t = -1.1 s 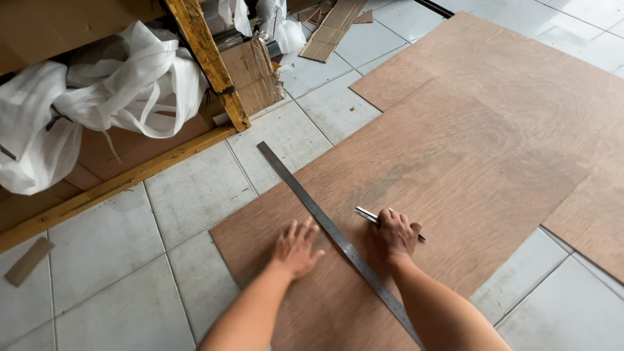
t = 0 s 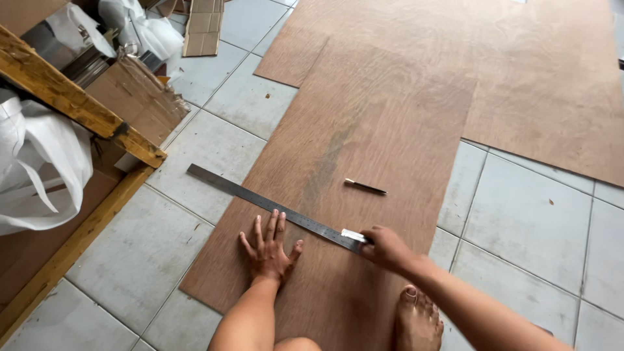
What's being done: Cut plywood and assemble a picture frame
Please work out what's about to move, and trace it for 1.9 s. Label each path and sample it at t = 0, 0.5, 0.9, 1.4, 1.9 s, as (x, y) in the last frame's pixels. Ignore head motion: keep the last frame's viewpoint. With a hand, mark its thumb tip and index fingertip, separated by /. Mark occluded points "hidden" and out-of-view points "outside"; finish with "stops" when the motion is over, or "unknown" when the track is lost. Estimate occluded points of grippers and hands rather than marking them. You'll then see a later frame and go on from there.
silver utility knife: (359, 237) (357, 244) (415, 253) (430, 264) (423, 266)
long steel ruler: (347, 243) (333, 242) (339, 242) (346, 242) (351, 241)
right hand: (355, 253)/(354, 242) (367, 275)/(359, 248) (407, 271)/(405, 260) (416, 285)/(417, 275) (414, 294)/(414, 272)

